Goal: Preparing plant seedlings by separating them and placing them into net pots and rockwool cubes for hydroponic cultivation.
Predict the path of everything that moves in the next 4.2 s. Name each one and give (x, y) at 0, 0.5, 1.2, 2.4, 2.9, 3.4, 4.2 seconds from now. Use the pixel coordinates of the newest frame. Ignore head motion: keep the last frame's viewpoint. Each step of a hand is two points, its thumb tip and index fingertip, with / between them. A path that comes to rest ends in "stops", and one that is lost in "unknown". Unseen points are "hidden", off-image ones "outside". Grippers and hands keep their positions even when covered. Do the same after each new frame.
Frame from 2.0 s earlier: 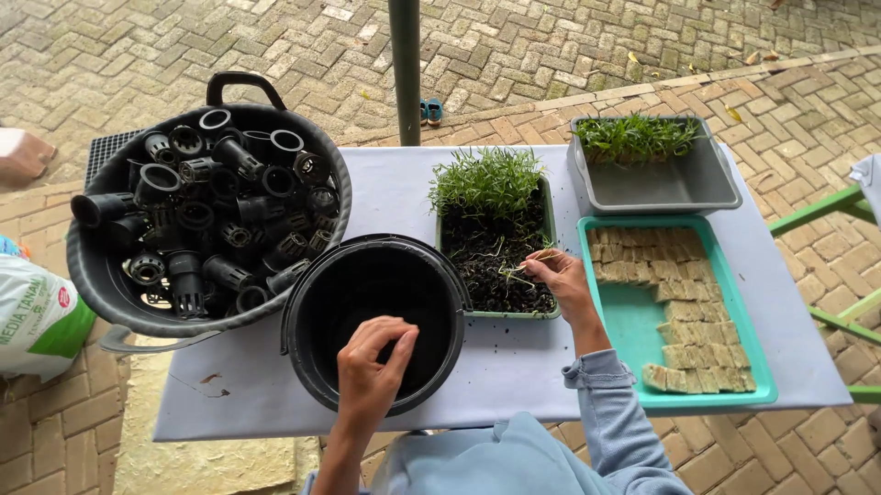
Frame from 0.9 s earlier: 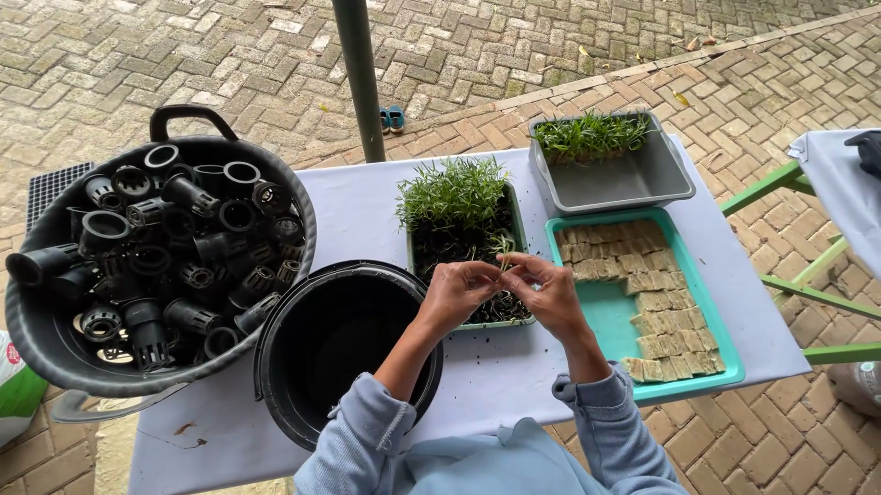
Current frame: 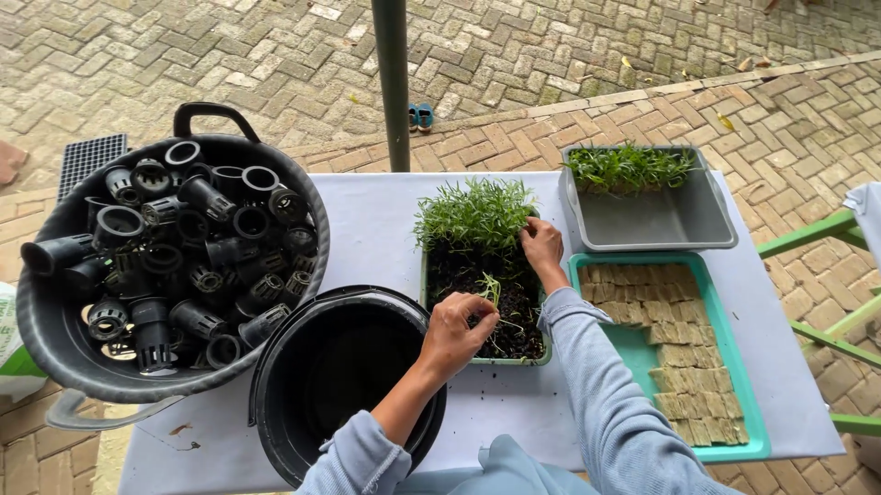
left hand: (496, 314)/(493, 313) (493, 310)/(490, 311) (496, 308)/(495, 306) (489, 309)/(495, 305) (487, 306)/(491, 303) (487, 308)/(491, 306) (484, 301)/(487, 301)
right hand: (522, 228)/(525, 219) (537, 218)/(538, 217) (510, 303)/(505, 292) (499, 332)/(497, 322) (494, 335)/(498, 327) (484, 336)/(482, 331) (490, 321)/(495, 320)

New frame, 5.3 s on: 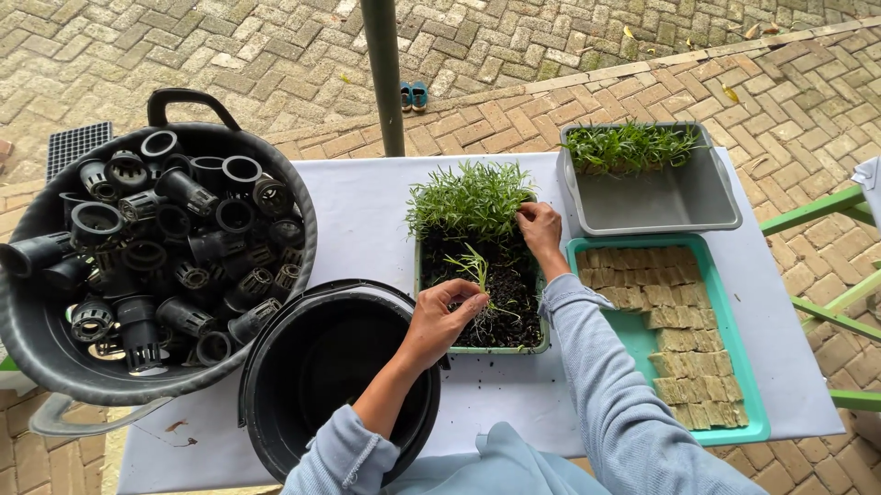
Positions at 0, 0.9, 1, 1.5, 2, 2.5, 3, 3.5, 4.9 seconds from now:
right hand: (516, 212)/(520, 206) (520, 263)/(515, 259) (518, 277)/(513, 273) (507, 293)/(502, 290) (497, 296)/(494, 290) (503, 282)/(514, 275) (513, 223)/(518, 219) (529, 213)/(530, 210) (520, 276)/(513, 272)

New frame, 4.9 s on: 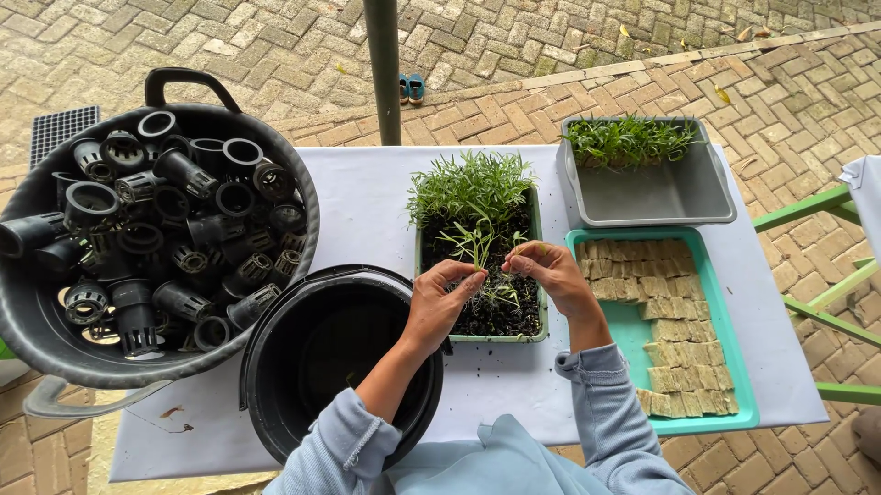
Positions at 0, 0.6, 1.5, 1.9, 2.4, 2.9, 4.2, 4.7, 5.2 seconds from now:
left hand: (484, 277)/(485, 275) (488, 286)/(490, 281) (476, 275)/(480, 270) (479, 277)/(480, 271) (479, 276)/(480, 271) (474, 265)/(475, 261) (486, 275)/(485, 270) (492, 282)/(493, 274) (492, 283)/(495, 274)
right hand: (516, 262)/(509, 259) (497, 281)/(490, 271) (487, 313)/(485, 306) (480, 302)/(477, 282) (480, 304)/(477, 281) (489, 294)/(496, 288) (515, 276)/(512, 264) (506, 279)/(504, 264) (505, 279)/(504, 264)

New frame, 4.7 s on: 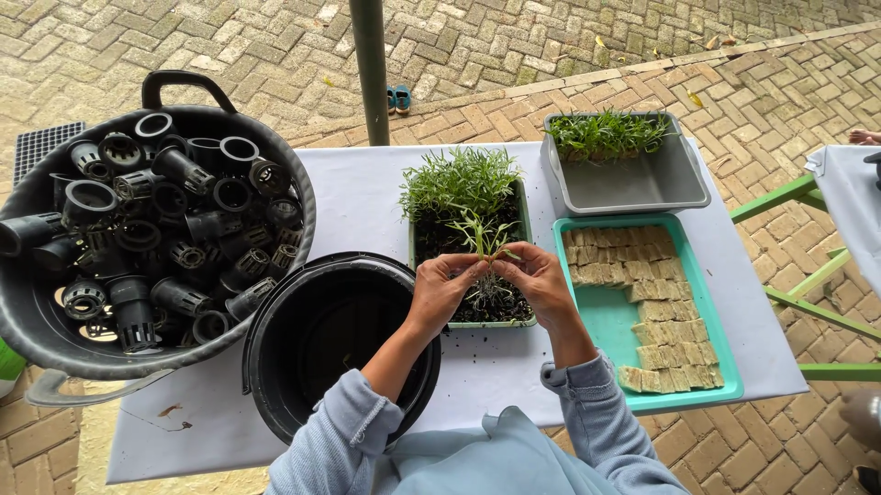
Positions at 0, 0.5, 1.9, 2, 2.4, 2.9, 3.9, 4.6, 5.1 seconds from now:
bunch of green seedlings: (483, 250) (485, 250) (490, 253) (490, 253) (490, 252) (506, 264) (477, 245) stops
left hand: (487, 266)/(488, 259) (487, 267)/(489, 260) (486, 268)/(490, 262) (486, 268)/(490, 262) (487, 270)/(491, 264) (496, 283)/(504, 276) (476, 263)/(479, 261) stops
right hand: (500, 265)/(498, 251) (500, 265)/(498, 251) (500, 272)/(501, 248) (500, 272)/(501, 249) (499, 272)/(504, 248) (504, 287)/(505, 273) (504, 205)/(510, 203) (524, 249)/(521, 240) (524, 262)/(521, 253)

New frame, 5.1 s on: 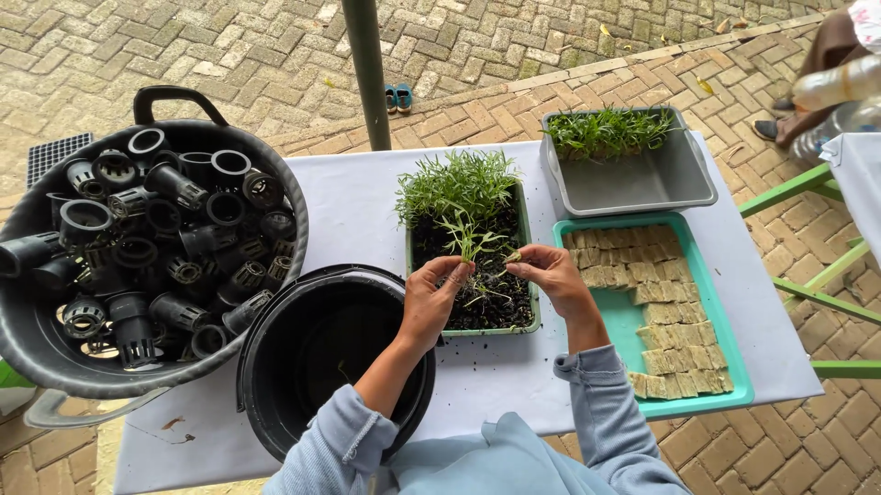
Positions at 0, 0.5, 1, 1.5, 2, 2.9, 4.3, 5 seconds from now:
bunch of green seedlings: (468, 253) (479, 262) (357, 301) (276, 337) (294, 329) (351, 316) (316, 285) (333, 292)
left hand: (467, 267)/(473, 265) (473, 276)/(480, 271) (358, 321)/(371, 314) (277, 357)/(280, 348) (301, 347)/(298, 339) (370, 360)/(367, 348) (379, 390)/(368, 370) (369, 365)/(357, 343)
right hand: (514, 266)/(511, 258) (483, 279)/(484, 264) (381, 347)/(386, 327) (382, 325)/(379, 320) (299, 354)/(285, 338) (370, 311)/(364, 307) (321, 303)/(321, 288) (339, 304)/(337, 288)

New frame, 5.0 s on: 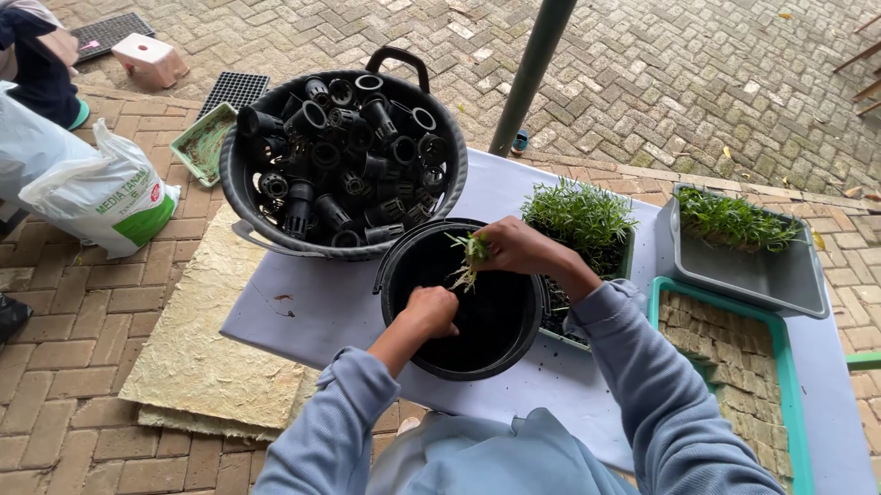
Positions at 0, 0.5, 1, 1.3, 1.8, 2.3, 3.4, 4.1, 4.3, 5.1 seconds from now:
bunch of green seedlings: (472, 257) (481, 268) (456, 261) (442, 256) (423, 255) (419, 253) (456, 270) (435, 281) (442, 296) (501, 263)
left hand: (452, 340)/(445, 318) (477, 295)/(478, 284) (464, 282)/(466, 286) (453, 272)/(459, 268) (442, 271)/(441, 270) (430, 268)/(432, 269) (461, 294)/(459, 290) (432, 342)/(432, 331) (440, 338)/(441, 331) (468, 292)/(469, 282)
right hand: (474, 269)/(475, 255) (481, 286)/(474, 272) (470, 273)/(467, 226) (459, 289)/(464, 278) (452, 301)/(453, 294) (461, 317)/(462, 313) (464, 281)/(458, 277) (447, 291)/(442, 283) (460, 292)/(448, 285) (503, 280)/(495, 269)

